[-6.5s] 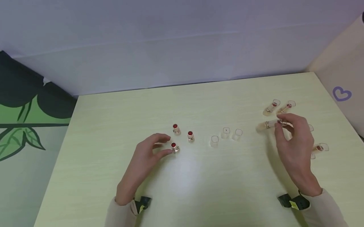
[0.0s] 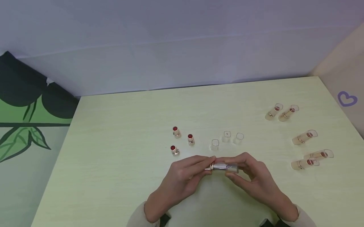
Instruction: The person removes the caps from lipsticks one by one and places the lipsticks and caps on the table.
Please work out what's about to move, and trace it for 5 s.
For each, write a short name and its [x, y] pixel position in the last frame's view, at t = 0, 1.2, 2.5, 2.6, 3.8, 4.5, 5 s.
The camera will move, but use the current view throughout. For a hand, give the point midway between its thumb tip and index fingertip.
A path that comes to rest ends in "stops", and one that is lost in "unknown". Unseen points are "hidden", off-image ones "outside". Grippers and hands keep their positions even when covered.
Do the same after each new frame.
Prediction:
gold lipstick with red tip: [213, 166] [211, 163] [210, 162] [210, 162] [208, 161] [206, 160] [202, 162]
clear lipstick cap: [229, 168] [236, 154] [234, 161] stops
left hand: [209, 165] [206, 164] [206, 164] [206, 164] [206, 162] [204, 161] [200, 164]
right hand: [221, 169] [228, 155] [226, 162] [226, 163] [232, 161] [250, 136] [263, 118]

